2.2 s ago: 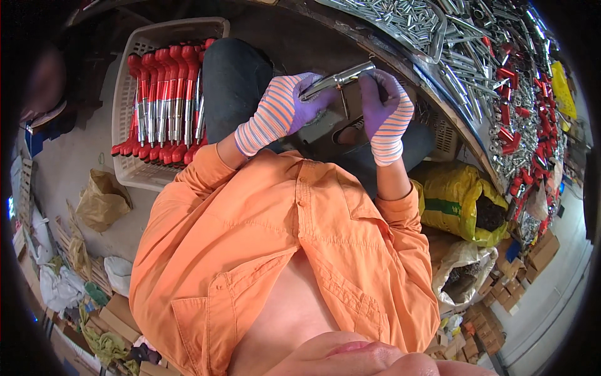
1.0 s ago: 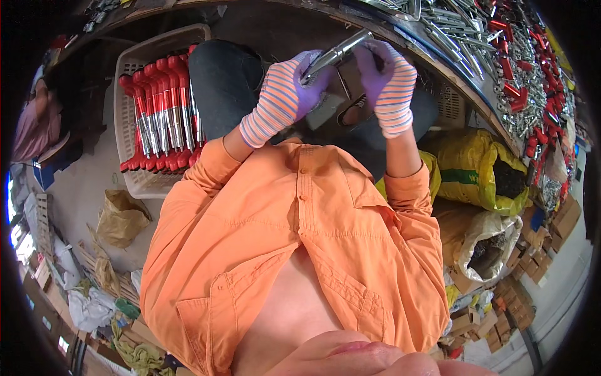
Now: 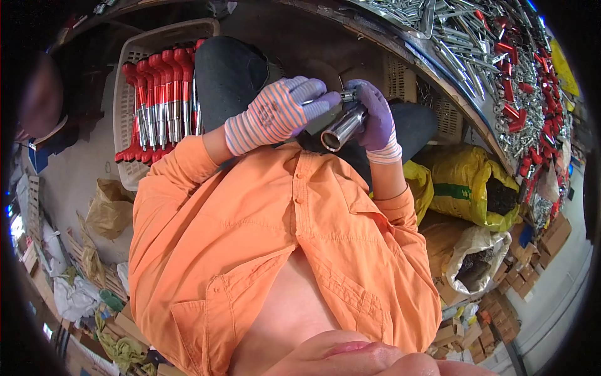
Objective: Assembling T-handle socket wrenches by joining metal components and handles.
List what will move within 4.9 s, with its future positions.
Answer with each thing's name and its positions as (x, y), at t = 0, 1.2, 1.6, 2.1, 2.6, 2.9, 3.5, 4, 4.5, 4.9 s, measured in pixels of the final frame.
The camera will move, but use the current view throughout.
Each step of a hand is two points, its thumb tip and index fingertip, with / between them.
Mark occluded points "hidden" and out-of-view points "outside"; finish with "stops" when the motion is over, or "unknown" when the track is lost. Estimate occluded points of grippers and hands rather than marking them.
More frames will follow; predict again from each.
chrome tubular shaft assembly: (344, 127) (321, 121) (319, 123) (316, 122) (304, 76) (298, 51) (316, 50) (333, 59) (377, 84) (346, 50)
left hand: (318, 111)/(331, 90) (316, 145)/(315, 113) (315, 148)/(313, 112) (320, 142)/(318, 108) (308, 93)/(301, 79) (300, 67)/(291, 59) (313, 67)/(307, 56) (319, 81)/(315, 56) (359, 101)/(362, 84) (327, 71)/(328, 78)
right hand: (358, 93)/(348, 85) (361, 96)/(348, 106) (357, 95)/(344, 106) (347, 97)/(336, 110) (390, 19)/(386, 7) outside (349, 46)/(348, 41) (345, 62)/(351, 57) (390, 85)/(391, 72) (401, 67)/(402, 51)

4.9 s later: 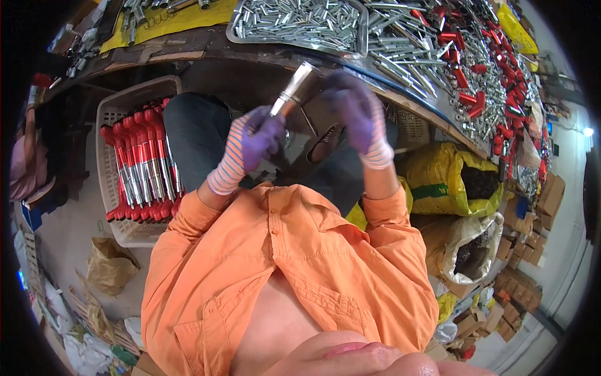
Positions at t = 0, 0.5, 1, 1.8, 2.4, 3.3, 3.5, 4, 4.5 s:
chrome tubular shaft assembly: (289, 93) (207, 48) (201, 42) (198, 55) (192, 53) (201, 74) (219, 98) (257, 122) (282, 118)
short chrome sleeve: hidden hidden outside (195, 24) (201, 1) (211, 29) (237, 61) (292, 96) (316, 96)
left hand: (276, 117)/(279, 122) (208, 62)/(208, 57) (204, 46)/(208, 56) (197, 52)/(210, 54) (189, 55)/(207, 60) (198, 82)/(205, 79) (218, 113)/(225, 103) (264, 136)/(254, 113) (282, 135)/(279, 121)
right hand: (343, 95)/(341, 79) (223, 10)/(222, 3) outside (207, 25)/(207, 14) (213, 3)/outside (214, 38)/(219, 22) (245, 67)/(236, 56) (288, 96)/(287, 92) (299, 106)/(314, 88)

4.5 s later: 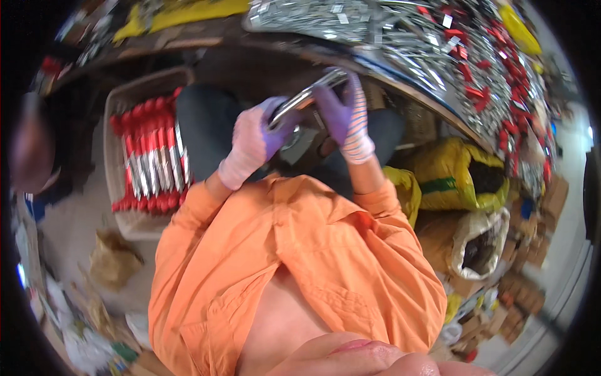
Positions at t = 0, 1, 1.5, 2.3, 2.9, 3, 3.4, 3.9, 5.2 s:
chrome tubular shaft assembly: (296, 102) (319, 96) (304, 110) (281, 108) (278, 100) (269, 102) (266, 110) (285, 115) (328, 180)
short chrome sleeve: (329, 81) (332, 68) (317, 87) hidden hidden hidden hidden hidden hidden
red cylindrical sleeve: hidden (372, 90) (368, 104) (305, 93) (295, 85) (288, 83) (284, 89) (307, 106) (355, 147)
dark coil spring: hidden hidden hidden hidden outside outside outside (343, 74) (373, 131)
left hand: (296, 117)/(292, 105) (340, 97)/(339, 100) (322, 117)/(318, 119) (298, 104)/(296, 112) (287, 96)/(287, 111) (279, 96)/(279, 111) (293, 104)/(290, 113) (309, 120)/(295, 116) (357, 162)/(358, 161)
right hand: (313, 89)/(327, 74) (377, 100)/(382, 79) (347, 112)/(354, 84) outside outside outside outside (341, 80)/(341, 74) (391, 171)/(383, 167)

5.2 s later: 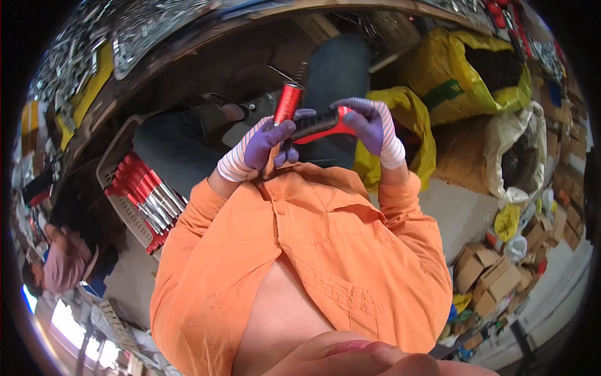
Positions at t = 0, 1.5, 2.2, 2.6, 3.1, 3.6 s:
chrome tubular shaft assembly: (272, 158) (202, 193) (212, 174) (204, 155) (208, 153) (196, 153)
red cylindrical sleeve: (287, 104) (234, 158) (238, 161) (227, 144) (233, 141) (219, 141)
red and black pistol-grip handle: (327, 124) (271, 133) (280, 140) (265, 131) (278, 131) (263, 127)
left hand: (291, 123)/(305, 115) (220, 171)/(229, 184) (230, 181)/(220, 173) (217, 157)/(209, 145) (217, 150)/(208, 141) (200, 150)/(195, 144)
right hand: (351, 109)/(340, 108) (273, 157)/(253, 129) (275, 160)/(259, 137) (261, 149)/(245, 125) (258, 133)/(258, 129) (246, 133)/(243, 127)

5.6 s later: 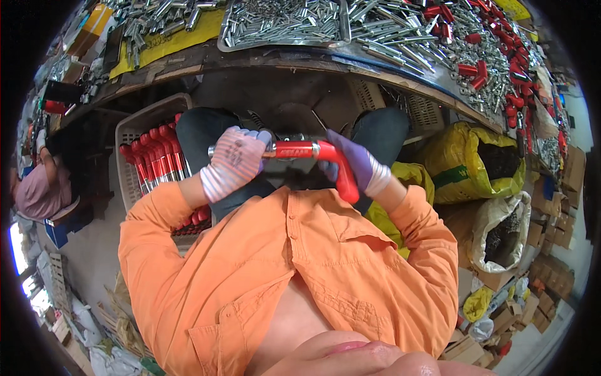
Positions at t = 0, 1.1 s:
left hand: (265, 163)/(263, 150) (257, 155)/(266, 138)

